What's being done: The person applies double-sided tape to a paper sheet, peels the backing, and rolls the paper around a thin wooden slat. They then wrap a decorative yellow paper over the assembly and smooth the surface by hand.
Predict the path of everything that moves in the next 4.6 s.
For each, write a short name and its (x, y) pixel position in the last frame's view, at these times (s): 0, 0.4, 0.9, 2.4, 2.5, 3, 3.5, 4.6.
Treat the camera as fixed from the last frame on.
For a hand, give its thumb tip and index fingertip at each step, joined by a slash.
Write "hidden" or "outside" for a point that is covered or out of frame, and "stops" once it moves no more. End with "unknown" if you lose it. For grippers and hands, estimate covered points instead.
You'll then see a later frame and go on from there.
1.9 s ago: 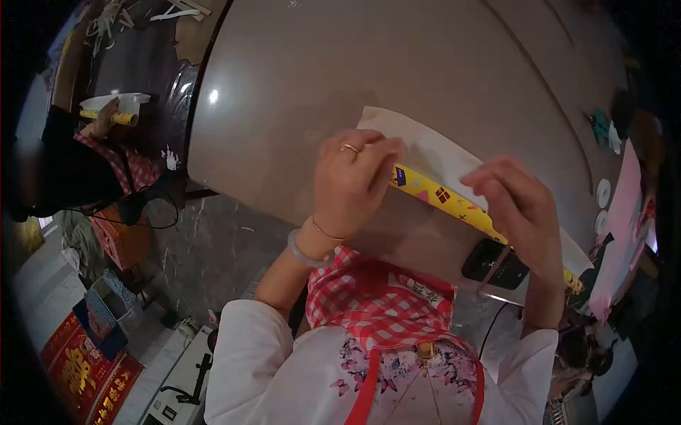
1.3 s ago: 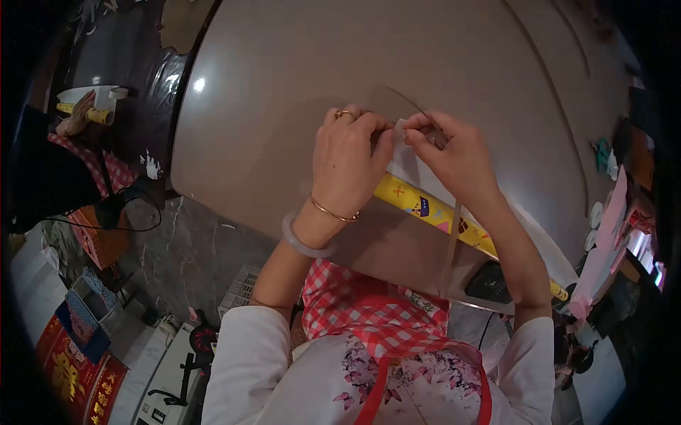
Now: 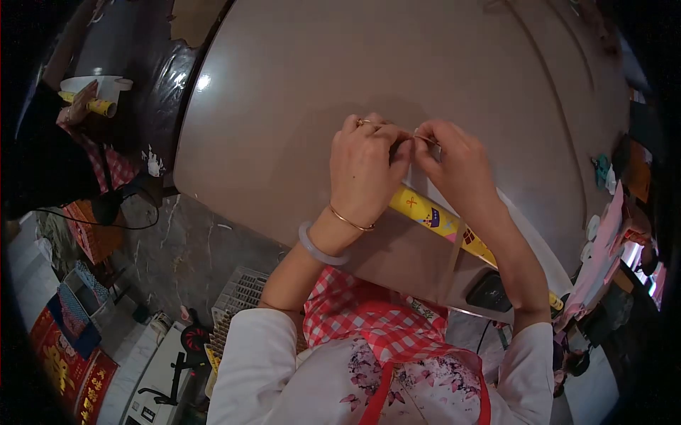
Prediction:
thin brown slat: (461, 231) (460, 228) (461, 229) (463, 227) (463, 227) (463, 226) (465, 229) (483, 284)
right hand: (419, 144)/(427, 140) (419, 141)/(425, 136) (419, 141)/(423, 135) (421, 140)/(426, 137) (420, 140)/(428, 137) (422, 141)/(428, 135) (428, 148)/(434, 143) (507, 210)/(508, 209)

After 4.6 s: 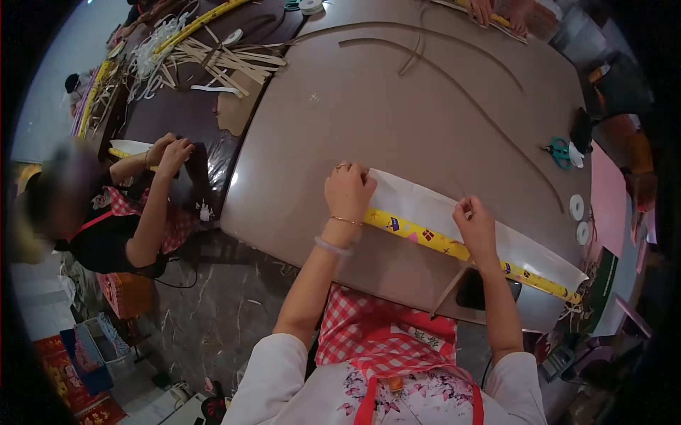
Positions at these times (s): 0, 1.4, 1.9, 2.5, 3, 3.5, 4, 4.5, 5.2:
yellow patterned paper roll with white flap: (444, 236) (444, 236) (442, 251) (433, 256) stops
thin brown slat: (460, 275) (435, 307) (400, 187) (388, 183) stops
left hand: (367, 175)/(361, 174) (349, 234)/(349, 224) (385, 199)/(381, 187) (384, 199)/(378, 184) (382, 197)/(373, 178) stops
right hand: (456, 208)/(460, 209) (385, 244)/(386, 237) (404, 188)/(407, 190) (392, 185)/(395, 186) stops

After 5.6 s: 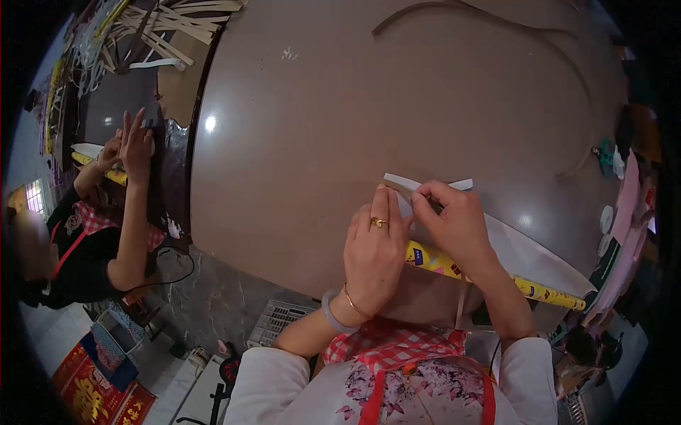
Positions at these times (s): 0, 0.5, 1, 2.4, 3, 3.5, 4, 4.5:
yellow patterned paper roll with white flap: (449, 265) (448, 265) (455, 262) (457, 262) (460, 260) (468, 260) (476, 260) (479, 262)
thin brown slat: (409, 192) (409, 192) (432, 204) (438, 201) (443, 203) (468, 227) (484, 233) (486, 235)
white tape backing strip: (460, 185) (460, 185) (460, 185) (460, 185) (460, 185) (451, 190) (474, 203) (483, 207)
left hand: (403, 221)/(391, 192) (400, 219)/(390, 191) (402, 216)/(391, 190) (396, 223)/(408, 188) (397, 223)/(412, 187) (408, 221)/(412, 190) (415, 221)/(418, 195) (423, 226)/(421, 193)
right hand: (418, 197)/(421, 198) (415, 197)/(420, 197) (441, 213)/(443, 199) (446, 208)/(444, 201) (450, 207)/(451, 200) (460, 186)/(461, 180) (486, 203)/(486, 194) (500, 205)/(498, 199)

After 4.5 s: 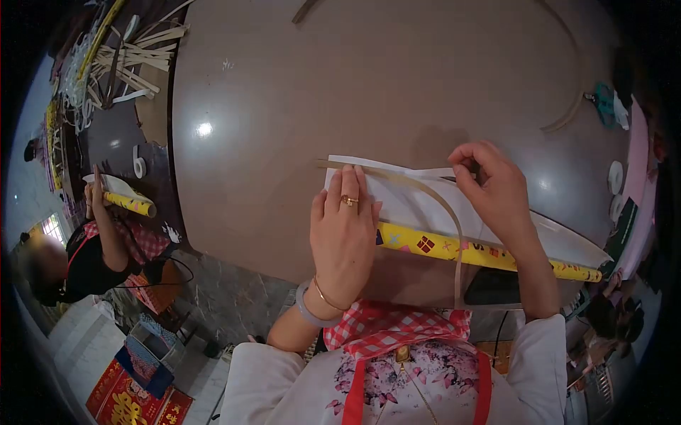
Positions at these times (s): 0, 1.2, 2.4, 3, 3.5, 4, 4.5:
yellow patterned paper roll with white flap: (441, 236) (440, 236) (433, 240) stops
thin brown slat: (446, 205) (445, 201) (424, 189) (418, 188) (414, 185) (418, 187) (424, 190)
white tape backing strip: (434, 173) (439, 174) (444, 177) (447, 173) (446, 172) (451, 173) (452, 182)
left hand: (371, 202)/(360, 168) (377, 207)/(374, 173) (380, 206)/(372, 173) (378, 207)/(373, 174) (379, 209)/(370, 176) (395, 209)/(379, 175) (397, 212)/(390, 177)
right hand: (460, 169)/(458, 161) (470, 173)/(468, 166) (435, 218)/(432, 191) (434, 212)/(424, 193) (429, 207)/(421, 190) (430, 201)/(427, 188) (436, 204)/(430, 187)

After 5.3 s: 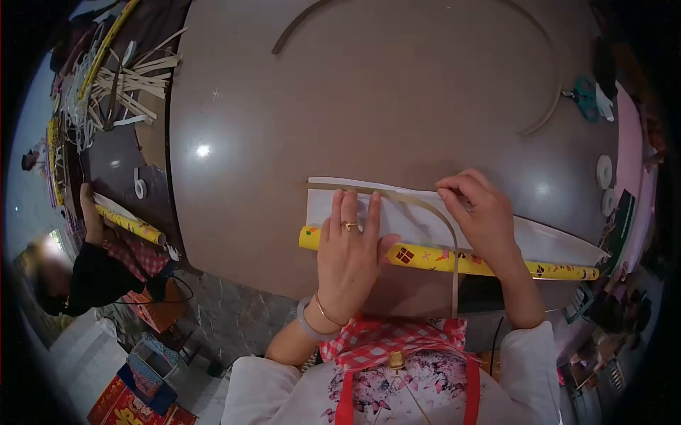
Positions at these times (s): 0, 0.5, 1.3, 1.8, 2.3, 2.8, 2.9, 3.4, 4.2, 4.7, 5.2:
thin brown slat: (441, 215) (443, 218) (425, 192) (375, 186) (373, 178) (362, 183) (360, 182) (344, 188) (342, 187) (404, 207) (413, 209)
white tape backing strip: (429, 194) (429, 190) (409, 198) (409, 198) (409, 198) (409, 198) (409, 198) (409, 198) (409, 198) hidden hidden
left hand: (393, 234)/(376, 195) (392, 237)/(371, 197) (393, 247)/(385, 204) (396, 246)/(382, 210) (393, 243)/(381, 207) (386, 244)/(376, 212) (385, 243)/(376, 209) (395, 243)/(384, 205) (390, 245)/(384, 208) (391, 246)/(382, 209) (397, 248)/(356, 196)
right hand: (446, 194)/(446, 188) (453, 185)/(451, 177) (403, 194)/(388, 188) (358, 176)/(346, 176) (350, 168)/(338, 170) (345, 170)/(337, 169) (343, 169)/(334, 170) (327, 168)/(318, 170) (319, 168)/(310, 168) (391, 202)/(382, 194) (402, 203)/(395, 200)

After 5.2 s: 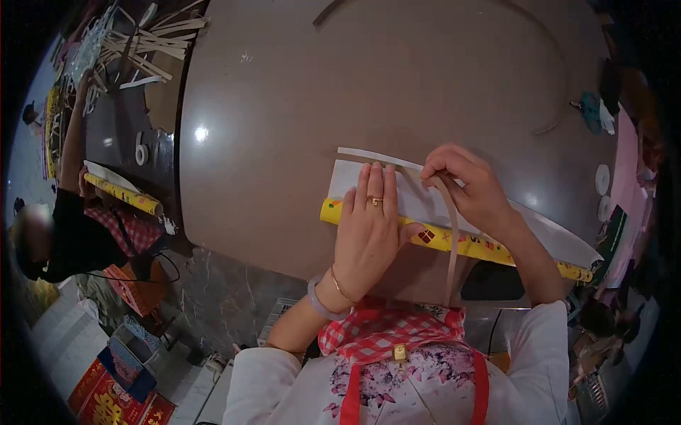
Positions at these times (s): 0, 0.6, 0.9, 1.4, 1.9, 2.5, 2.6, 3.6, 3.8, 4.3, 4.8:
left hand: (421, 224)/(387, 169) (423, 221)/(391, 167) (418, 216)/(390, 167) (419, 216)/(394, 169) (422, 221)/(400, 170) (427, 216)/(416, 169) (427, 216)/(418, 169) (429, 221)/(410, 170) stops
right hand: (431, 179)/(427, 175) (435, 179)/(429, 175) (434, 178)/(429, 175) (437, 181)/(434, 177) (437, 180)/(433, 176) (439, 187)/(430, 182) (438, 187)/(431, 182) (441, 189)/(435, 180) (443, 183)/(435, 180) (440, 188)/(434, 180) (442, 191)/(436, 182)

